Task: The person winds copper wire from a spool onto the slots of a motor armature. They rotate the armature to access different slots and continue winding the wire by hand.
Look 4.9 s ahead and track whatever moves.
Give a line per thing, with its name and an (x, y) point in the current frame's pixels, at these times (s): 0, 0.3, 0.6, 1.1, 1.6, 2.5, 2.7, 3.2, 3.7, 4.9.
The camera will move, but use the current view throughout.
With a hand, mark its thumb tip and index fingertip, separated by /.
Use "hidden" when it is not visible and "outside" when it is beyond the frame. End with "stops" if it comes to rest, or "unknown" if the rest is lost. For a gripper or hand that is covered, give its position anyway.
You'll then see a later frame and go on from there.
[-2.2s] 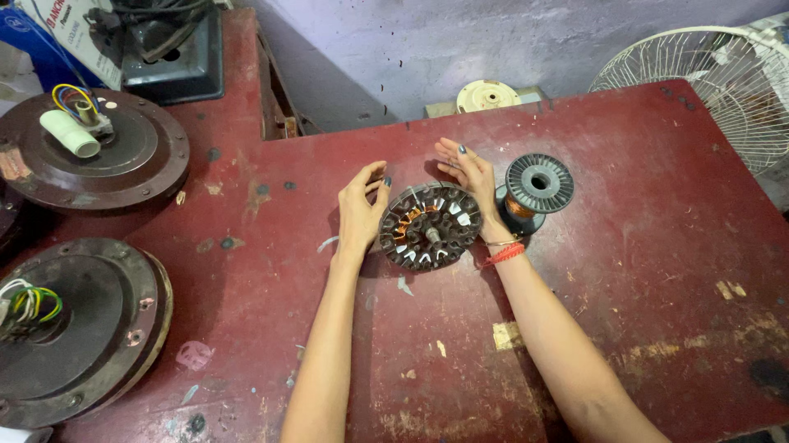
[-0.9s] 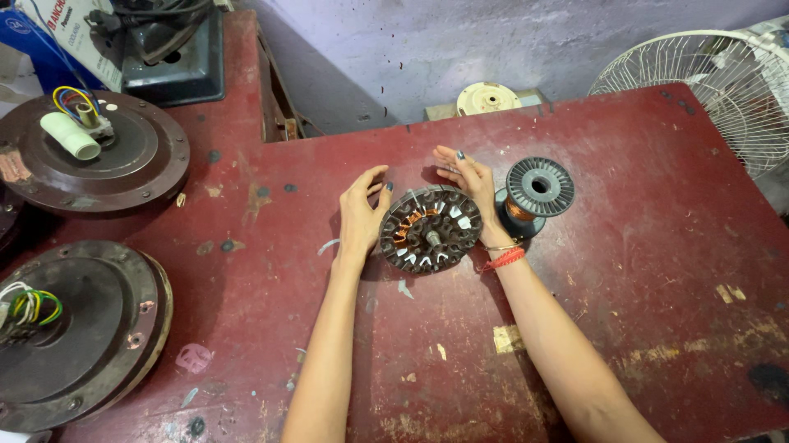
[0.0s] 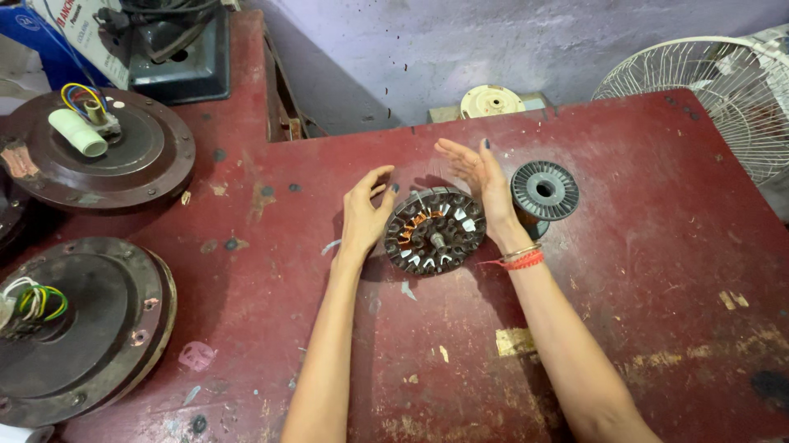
grey spool of copper wire: (540, 197) (540, 197) (529, 197) (458, 144) (400, 151) (416, 164) (421, 168) (423, 171) (451, 217) (253, 190)
round slotted motor armature: (435, 231) (435, 231) (435, 231) (435, 231) (435, 231) (435, 231) (435, 231) (435, 231) (435, 231) (373, 221)
left hand: (393, 186)/(390, 165) (384, 189)/(384, 159) (391, 173)/(391, 150) (452, 205)/(418, 120) (429, 184)/(413, 145) (437, 200)/(422, 160) (441, 207)/(430, 163) (440, 211)/(435, 170) (436, 266)/(448, 163) (284, 203)/(263, 166)
right hand: (486, 142)/(440, 141) (479, 144)/(484, 108) (544, 176)/(555, 151) (520, 124)/(516, 96) (450, 168)/(441, 146) (457, 158)/(449, 142) (457, 155)/(449, 140) (459, 154)/(450, 139) (485, 139)/(475, 135) (411, 175)/(407, 165)

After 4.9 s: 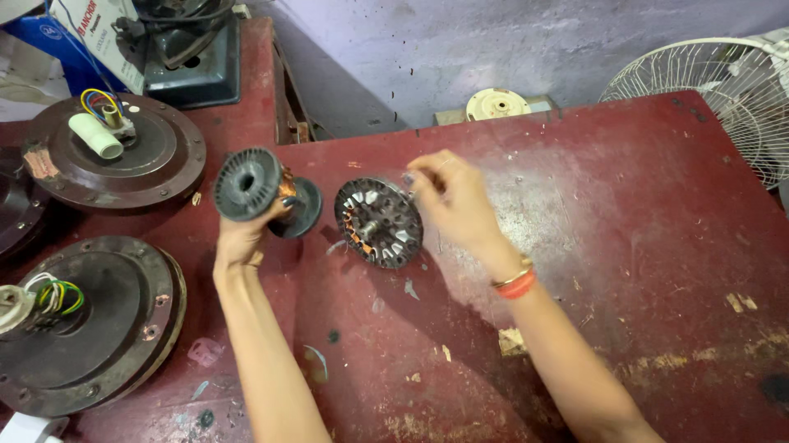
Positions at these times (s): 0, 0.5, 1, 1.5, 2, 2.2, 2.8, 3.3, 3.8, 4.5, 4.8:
grey spool of copper wire: (264, 192) (283, 206) (350, 211) (344, 202) (328, 206) (315, 205) (304, 218) (294, 222) stops
round slotted motor armature: (378, 223) (378, 222) (458, 223) (461, 220) (463, 221) (465, 220) (465, 220) (464, 219) (466, 219) (466, 220) (473, 218)
left hand: (293, 205)/(274, 170) (304, 218)/(295, 187) (361, 235)/(353, 194) (378, 220)/(348, 192) (357, 226)/(330, 192) (344, 221)/(325, 195) (332, 234)/(315, 205) (319, 240)/(303, 207) (310, 246)/(297, 200) (403, 236)/(376, 250) (478, 216)/(457, 179)
right hand: (416, 178)/(412, 169) (410, 208)/(414, 203) (496, 198)/(488, 190) (500, 195)/(492, 190) stops

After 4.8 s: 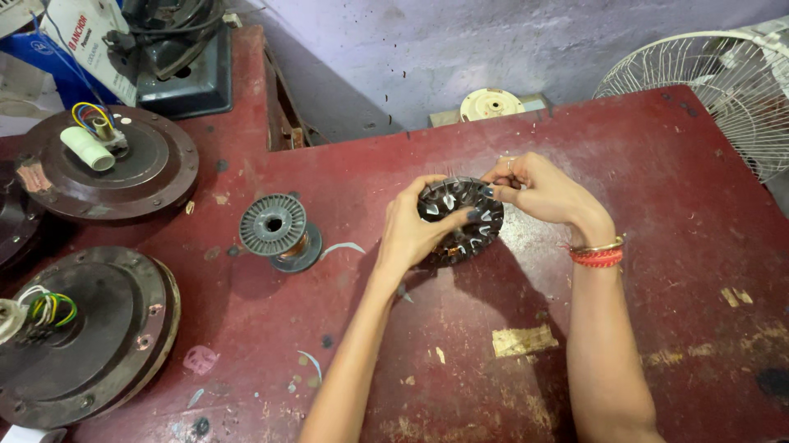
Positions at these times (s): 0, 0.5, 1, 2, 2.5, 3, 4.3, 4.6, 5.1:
round slotted motor armature: (459, 220) (458, 222) (455, 222) (447, 224) stops
left hand: (467, 217)/(445, 182) (457, 207)/(448, 191) (434, 240)/(432, 188) (405, 234)/(412, 213) (407, 233)/(418, 209) (408, 230)/(421, 171) (409, 231)/(425, 168) (430, 236)/(429, 168) (442, 224)/(427, 170)
right hand: (491, 195)/(480, 190) (491, 195)/(483, 190) (494, 197)/(483, 191) (490, 165)/(476, 153) (476, 174)/(500, 171) (473, 176)/(466, 162) (476, 213)/(466, 203) (475, 224)/(464, 214) (470, 231)/(463, 221)

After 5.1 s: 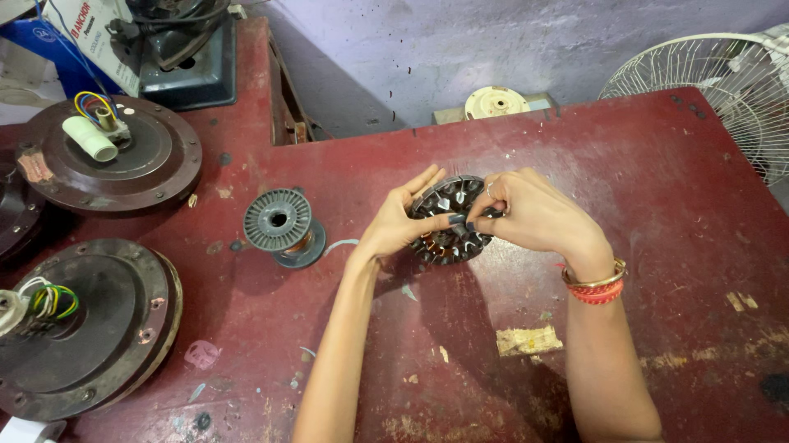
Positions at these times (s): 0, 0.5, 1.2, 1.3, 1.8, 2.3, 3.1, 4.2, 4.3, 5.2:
left hand: (451, 221)/(436, 166) (452, 213)/(444, 173) (450, 213)/(459, 179) (451, 213)/(460, 180) (452, 212)/(460, 181) (452, 211)/(458, 183) (455, 211)/(451, 177) (416, 191)/(451, 177) (420, 191)/(450, 176) (415, 204)/(437, 169)
right hand: (480, 228)/(473, 218) (485, 238)/(474, 230) (480, 170)/(478, 161) (476, 168)/(474, 160) (476, 170)/(476, 161) (474, 177)/(472, 170) (469, 168)/(465, 167) (472, 157)/(457, 165) (472, 157)/(456, 166) (448, 172)/(437, 185)

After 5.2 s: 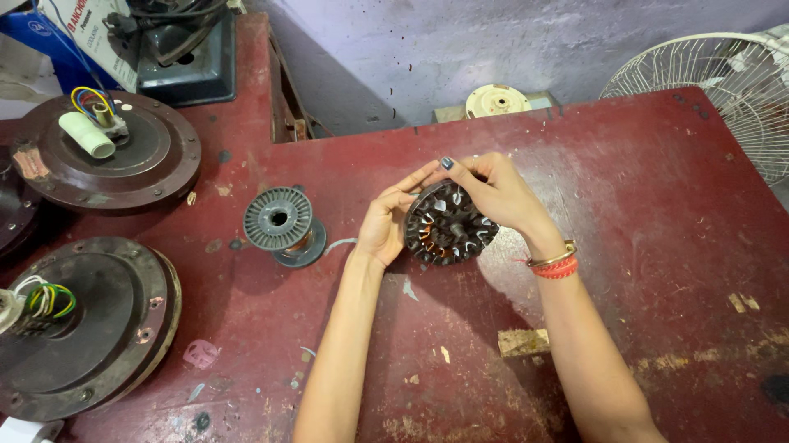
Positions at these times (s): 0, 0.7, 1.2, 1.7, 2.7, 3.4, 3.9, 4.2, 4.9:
left hand: (414, 200)/(437, 165) (421, 202)/(429, 164) (421, 190)/(419, 163) (417, 187)/(409, 182) (416, 184)/(408, 189) (418, 183)/(407, 186) (417, 193)/(416, 185) (433, 193)/(437, 183) (441, 182)/(442, 168)
right hand: (448, 168)/(437, 181) (451, 169)/(437, 181) (448, 169)/(430, 181) (447, 172)/(428, 182) (442, 173)/(441, 184) (443, 175)/(432, 183) (449, 168)/(444, 169) (451, 161)/(446, 166) (443, 176)/(434, 177)

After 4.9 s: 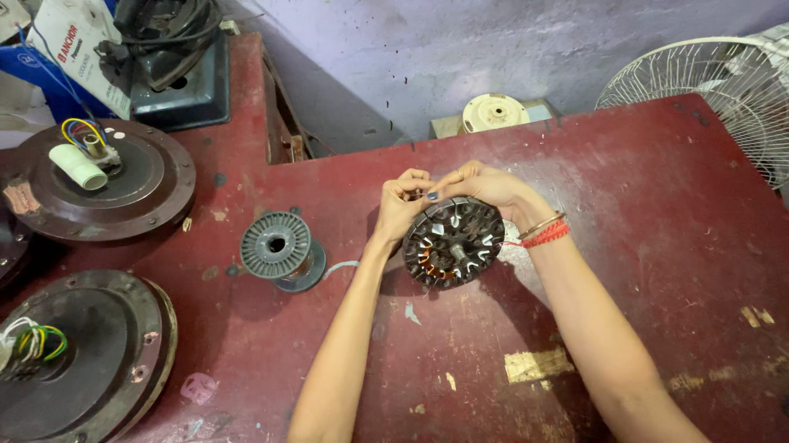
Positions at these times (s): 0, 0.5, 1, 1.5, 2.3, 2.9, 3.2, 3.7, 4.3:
left hand: (438, 200)/(439, 187) (434, 195)/(438, 185) (431, 206)/(429, 180) (425, 195)/(430, 191) (421, 192)/(420, 174) (423, 195)/(421, 160) (421, 202)/(425, 158) (432, 200)/(434, 206) (430, 201)/(437, 208)
right hand: (439, 196)/(431, 197) (443, 192)/(437, 197) (447, 189)/(440, 189) (453, 188)/(444, 185) (442, 196)/(423, 189) (440, 196)/(424, 190) (441, 195)/(428, 191) stops

